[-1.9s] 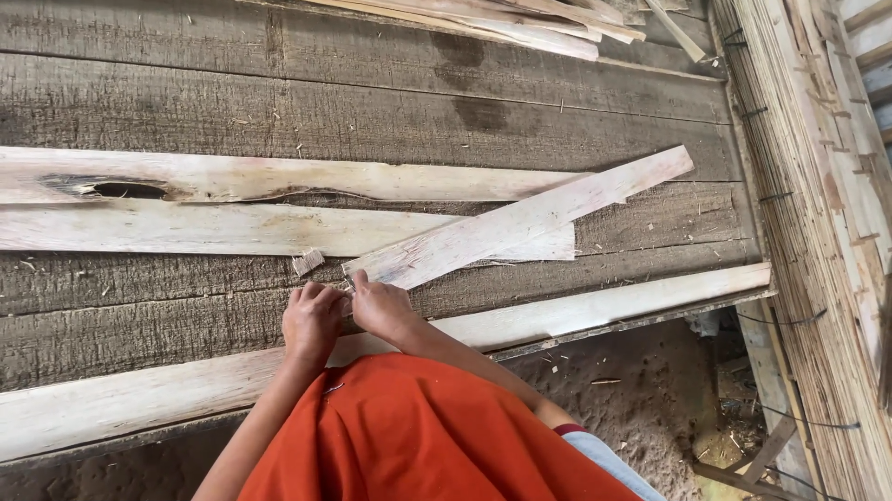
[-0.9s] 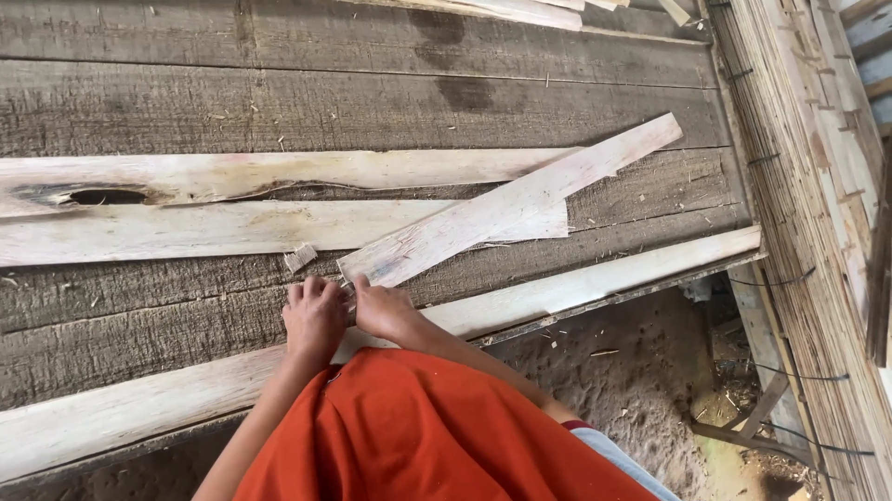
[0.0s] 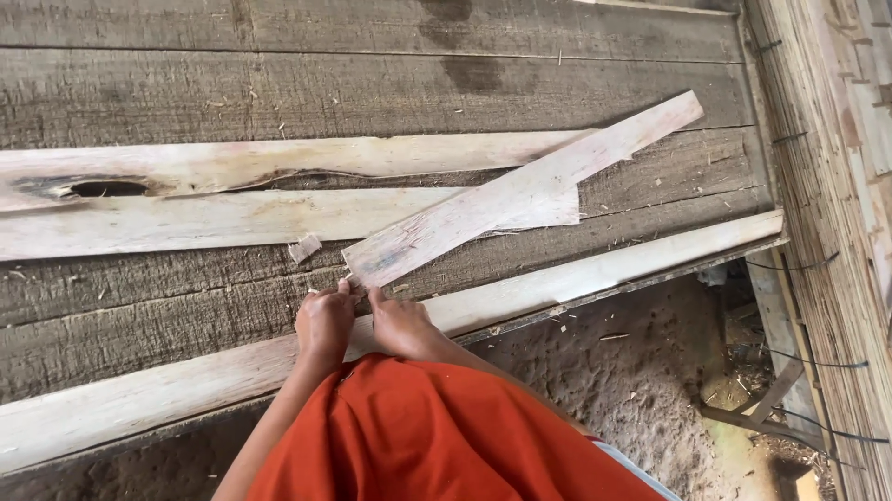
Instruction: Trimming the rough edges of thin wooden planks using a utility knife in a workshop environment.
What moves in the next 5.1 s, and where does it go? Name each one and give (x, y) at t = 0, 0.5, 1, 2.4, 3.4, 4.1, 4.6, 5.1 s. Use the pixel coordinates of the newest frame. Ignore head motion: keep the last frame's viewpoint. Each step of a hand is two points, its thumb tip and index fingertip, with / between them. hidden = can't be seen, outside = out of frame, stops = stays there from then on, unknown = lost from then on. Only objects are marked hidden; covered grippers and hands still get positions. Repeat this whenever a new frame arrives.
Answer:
red utility knife: (362, 296) (366, 285) (349, 277) (360, 280) (370, 309) (372, 315) (483, 266) (483, 266)
left hand: (355, 295)/(350, 288) (349, 286)/(343, 303) (347, 281)/(346, 299) (349, 283)/(343, 303) (350, 287)/(342, 295) (347, 303)/(339, 283) (349, 294)/(339, 280) (354, 250)/(361, 256)
right hand: (383, 312)/(378, 307) (376, 298)/(379, 292) (355, 290)/(364, 284) (367, 294)/(370, 286) (380, 311)/(379, 308) (389, 306)/(381, 304) (432, 277)/(423, 269) (405, 235)/(403, 262)

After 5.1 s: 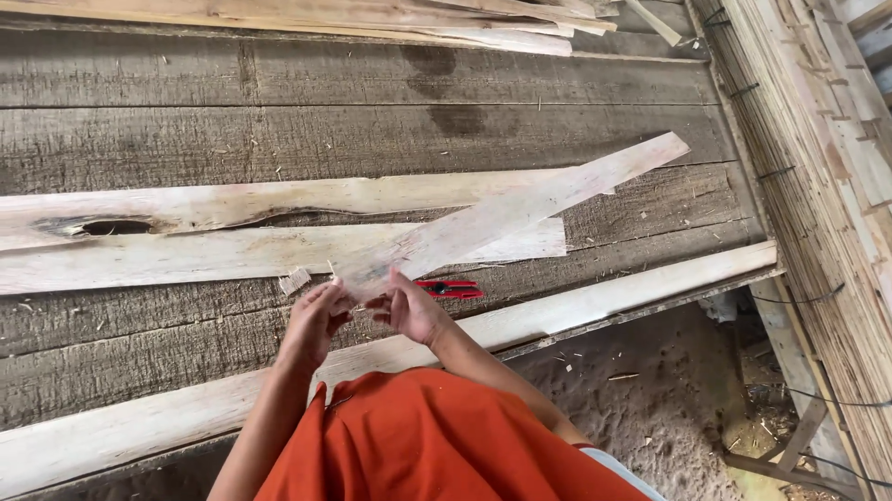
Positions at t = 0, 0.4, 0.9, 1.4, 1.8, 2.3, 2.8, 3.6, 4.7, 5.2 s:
thin pale wooden plank with a dark-stained end: (510, 213) (513, 213) (513, 210) (518, 210) (520, 214) (523, 214) (521, 214) (520, 219) (493, 159) (201, 197)
left hand: (340, 280)/(348, 286) (349, 285)/(356, 299) (339, 280)/(357, 302) (349, 282)/(356, 314) (358, 299)/(352, 331) (367, 297)/(353, 321) (363, 313)/(356, 334) (353, 298)/(350, 318) (331, 283)/(328, 273) (320, 279)/(310, 269)
right hand: (388, 265)/(386, 290) (371, 271)/(369, 263) (383, 261)/(372, 264) (385, 261)/(371, 262) (378, 285)/(377, 286) (378, 282)/(376, 284) (375, 284)/(375, 287) (378, 290)/(381, 297) (351, 309)/(355, 291) (374, 291)/(368, 247)

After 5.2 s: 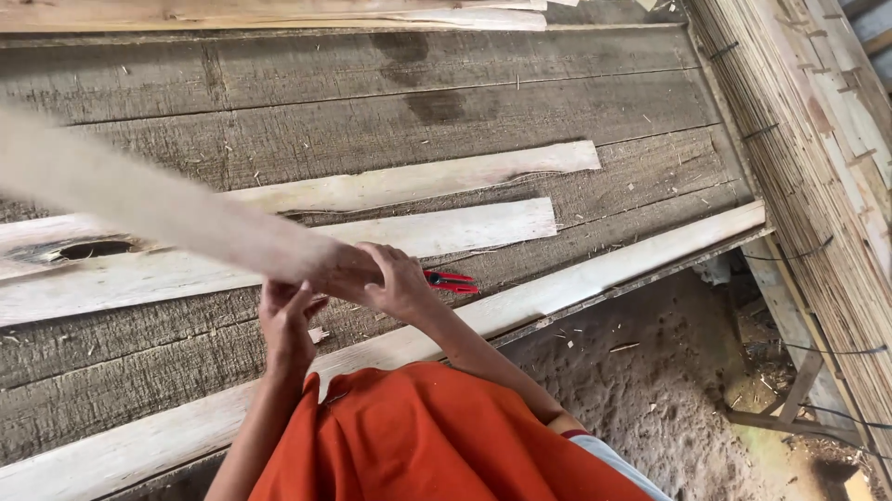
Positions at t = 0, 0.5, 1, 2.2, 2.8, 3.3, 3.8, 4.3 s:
thin pale wooden plank with a dark-stained end: (174, 212) (198, 296) (217, 306) (231, 330) (236, 325) (238, 325) (227, 325) (224, 326)
red utility knife: (446, 281) (446, 281) (422, 270) (426, 264) (407, 257) (399, 254) (409, 271) (401, 251)
left hand: (307, 282)/(296, 273) (323, 327)/(330, 261) (329, 308)/(324, 287) (375, 289)/(362, 260) (394, 288)/(376, 253) stops
right hand: (364, 289)/(353, 246) (372, 288)/(353, 268) (427, 292)/(428, 273) (421, 284)/(426, 275) (404, 279)/(408, 272) (401, 286)/(406, 277) (411, 297)/(415, 294) (403, 277)/(407, 268)

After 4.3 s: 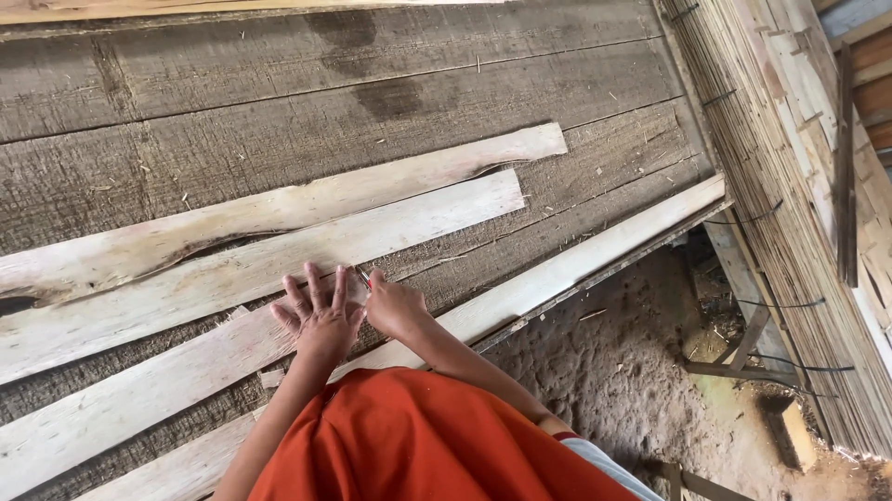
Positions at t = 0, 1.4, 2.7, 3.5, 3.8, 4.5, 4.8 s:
thin pale wooden plank with a dark-stained end: (173, 376) (175, 376) (176, 378) (186, 368) (180, 372) (187, 388) (188, 389)
red utility knife: (367, 280) (380, 304) (366, 278) (381, 304) (393, 296) (388, 310) (384, 309)
left hand: (361, 312)/(342, 268) (362, 310)/(340, 268) (357, 313)/(340, 269) (363, 311)/(341, 272) (359, 311)/(341, 269) (368, 332)/(349, 286) (369, 330)/(349, 285)
right hand: (371, 301)/(375, 288) (385, 320)/(390, 305) (369, 298)/(370, 289) (382, 332)/(385, 322) (392, 314)/(394, 302) (380, 320)/(384, 307) (379, 316)/(380, 306)

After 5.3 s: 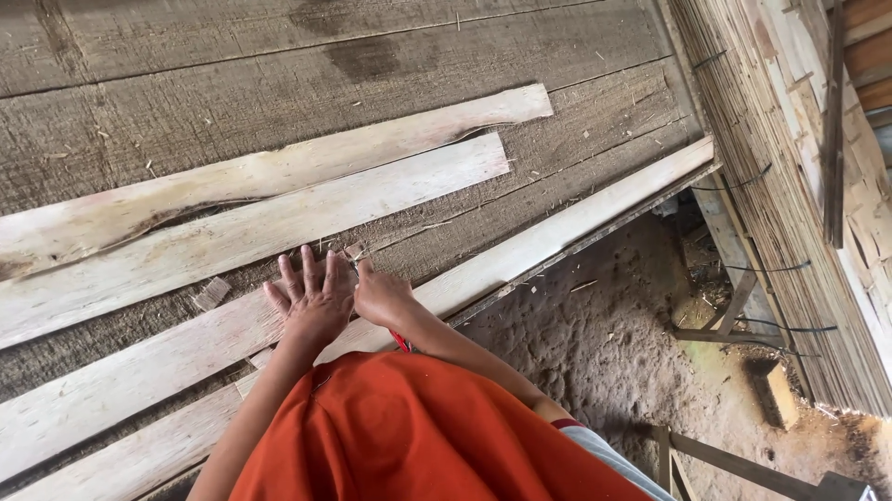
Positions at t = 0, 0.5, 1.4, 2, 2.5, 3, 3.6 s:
red utility knife: (396, 337) (404, 342) (410, 341) (393, 322) (397, 335) (405, 343) (415, 349)
right hand: (356, 288)/(363, 280) (363, 300)/(367, 288) (372, 294)/(375, 289) (345, 282)/(350, 269) (358, 291)/(365, 280) (365, 303)/(371, 293) (376, 300)/(385, 293)

